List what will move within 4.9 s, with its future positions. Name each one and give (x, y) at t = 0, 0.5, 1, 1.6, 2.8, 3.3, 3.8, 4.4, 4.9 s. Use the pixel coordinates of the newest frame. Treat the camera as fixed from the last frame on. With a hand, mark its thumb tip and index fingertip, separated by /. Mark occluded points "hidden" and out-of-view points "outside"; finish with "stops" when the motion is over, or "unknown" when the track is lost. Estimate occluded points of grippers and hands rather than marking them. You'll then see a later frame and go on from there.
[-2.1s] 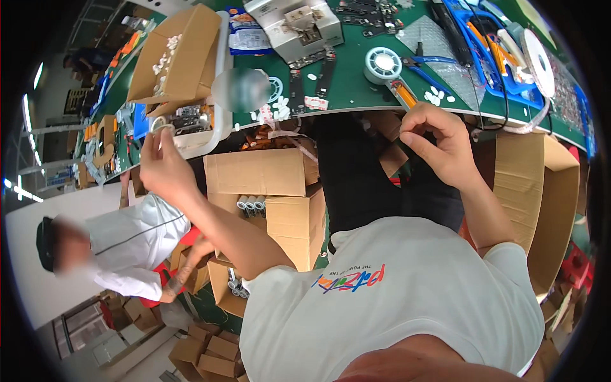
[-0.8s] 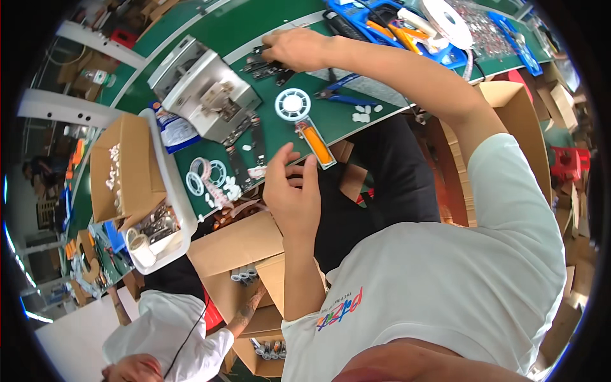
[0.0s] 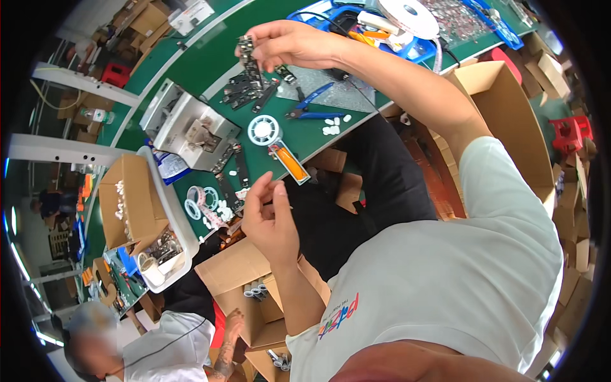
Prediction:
light blue handheld fan with orange battery: (276, 147) (276, 147) (276, 147) (276, 147) (276, 147) (283, 147) (287, 138) stops
black circuit board: (248, 55) (294, 175) (282, 186) (318, 181) (256, 202) (264, 165) (281, 164) (274, 162) (272, 169)
left hand: (281, 190)/(273, 175) (304, 183)/(289, 161) (286, 194)/(297, 172) (325, 194)/(336, 183) (266, 194)/(270, 187) (275, 154)/(271, 159) (286, 159)/(284, 152) (282, 157)/(275, 153) (284, 159)/(280, 155)
right hand: (256, 57)/(250, 57) (315, 189)/(303, 168) (337, 186)/(332, 182) (359, 183)/(363, 198) (340, 128)/(336, 128) (298, 179)/(293, 149) (318, 155)/(310, 137) (315, 161)/(308, 142) (316, 153)/(315, 137)

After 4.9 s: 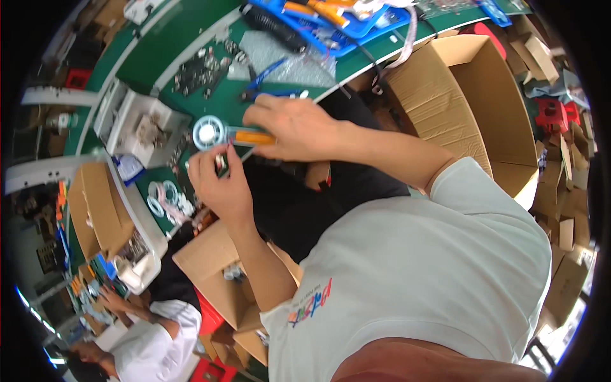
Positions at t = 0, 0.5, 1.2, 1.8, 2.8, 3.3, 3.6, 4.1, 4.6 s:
light blue handheld fan with orange battery: (231, 136) (227, 145) (229, 148) (230, 146) (230, 131) (225, 130) (223, 129) (229, 128) (229, 128)
black circuit board: (221, 164) (227, 168) (221, 171) (220, 169) (215, 162) (217, 162) (213, 162) (259, 191) (361, 171)
left hand: (232, 152)/(227, 149) (237, 157)/(232, 149) (229, 155)/(223, 153) (229, 156)/(223, 156) (221, 147)/(223, 151) (222, 145)/(222, 149) (219, 147)/(220, 149) (276, 161)/(276, 158) (383, 176)/(385, 173)
right hand: (266, 140)/(263, 124) (241, 147)/(239, 143) (247, 136)/(245, 133) (243, 133)/(242, 132) (245, 134)/(241, 119) (248, 134)/(240, 117) (248, 132)/(241, 117) (414, 43)/(405, 64) (482, 103)/(479, 135)

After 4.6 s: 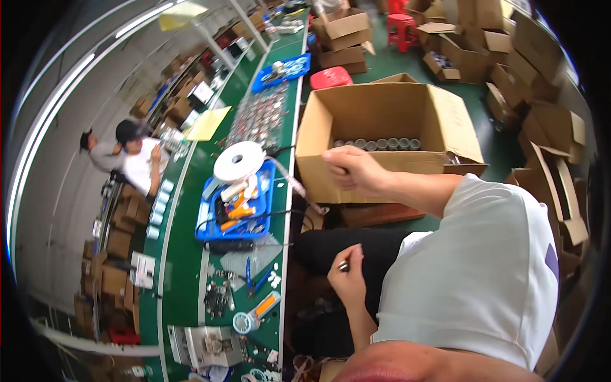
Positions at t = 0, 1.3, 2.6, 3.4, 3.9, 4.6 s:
black circuit board: (344, 266) (338, 291) (327, 343) outside (327, 357) (270, 348)
left hand: (357, 253)/(358, 250) (341, 275)/(353, 278) (313, 328)/(330, 328) (322, 381)/(337, 381) (318, 345)/(331, 345) (263, 333)/(265, 334)
right hand: (325, 157)/(348, 170) (307, 218)/(325, 232) (313, 255)/(323, 257) (350, 362)/(359, 339) (309, 304)/(320, 288) (269, 304)/(264, 299)

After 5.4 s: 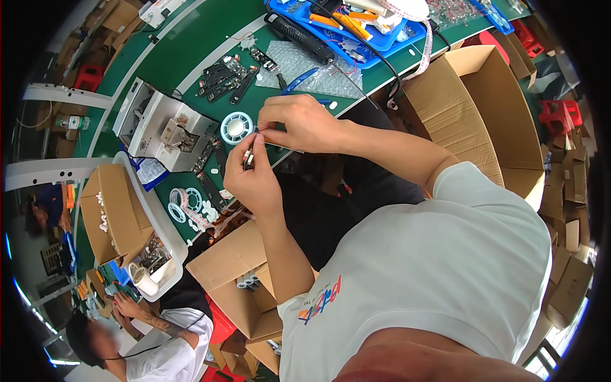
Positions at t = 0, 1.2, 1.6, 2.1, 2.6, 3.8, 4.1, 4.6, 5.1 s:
light blue handheld fan with orange battery: (257, 132) (255, 135) (254, 135) (255, 137) (252, 128) (244, 133) (249, 136) (260, 133) (252, 136)
black circuit board: (248, 159) (247, 185) (240, 162) (252, 161) (251, 161) (245, 152) (249, 156) (256, 157) (262, 169)
left hand: (258, 140)/(254, 139) (257, 173)/(254, 164) (252, 162)/(250, 152) (261, 168)/(249, 151) (260, 162)/(242, 146) (249, 158)/(239, 139) (256, 157)/(244, 143) (268, 162)/(253, 148) (270, 166)/(257, 152)
right hand: (270, 133)/(270, 128) (266, 138)/(265, 137) (267, 140)/(265, 140) (268, 142)/(266, 141) (262, 139)/(263, 134) (248, 139)/(256, 136) (253, 142)/(258, 140) (271, 126)/(267, 122) (263, 139)/(262, 139)

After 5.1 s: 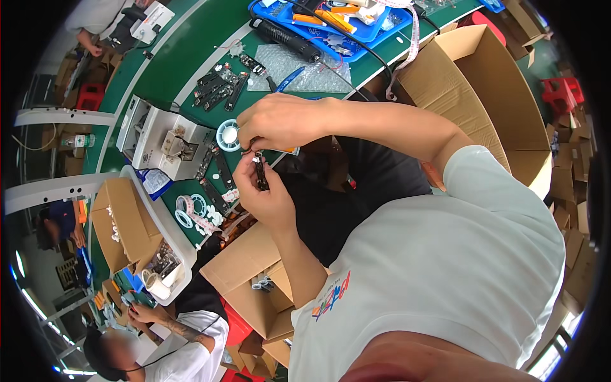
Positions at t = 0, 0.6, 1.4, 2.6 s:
left hand: (267, 167)/(253, 154) (265, 167)/(250, 152) (268, 158)/(258, 150) (266, 153)/(258, 147)
right hand: (258, 142)/(257, 141) (261, 135)/(260, 131) (264, 135)/(266, 132) (266, 126)/(266, 125)

